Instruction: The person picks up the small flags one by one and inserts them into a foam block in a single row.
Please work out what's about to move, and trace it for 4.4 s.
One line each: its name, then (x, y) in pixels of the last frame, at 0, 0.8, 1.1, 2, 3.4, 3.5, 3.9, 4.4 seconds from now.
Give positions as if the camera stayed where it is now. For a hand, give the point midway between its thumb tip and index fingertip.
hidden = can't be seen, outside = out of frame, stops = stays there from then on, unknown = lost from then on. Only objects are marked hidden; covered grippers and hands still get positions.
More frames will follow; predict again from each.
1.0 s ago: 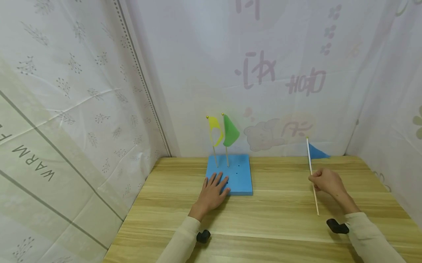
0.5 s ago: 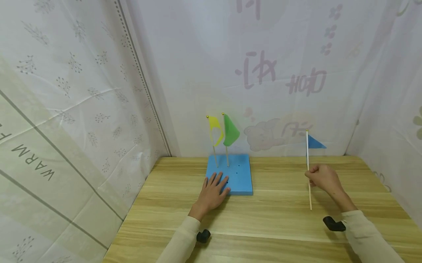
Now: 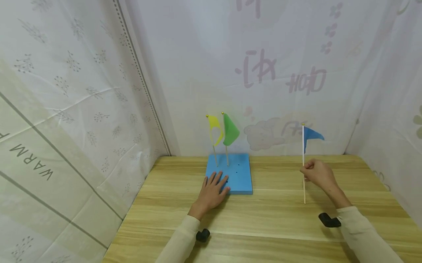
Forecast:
small blue flag on a white stick: (305, 152) (293, 144) (287, 141) (272, 136) (250, 130) (247, 131) (242, 130) (240, 133)
right hand: (299, 171) (287, 162) (282, 159) (266, 152) (243, 146) (241, 145) (235, 144) (233, 146)

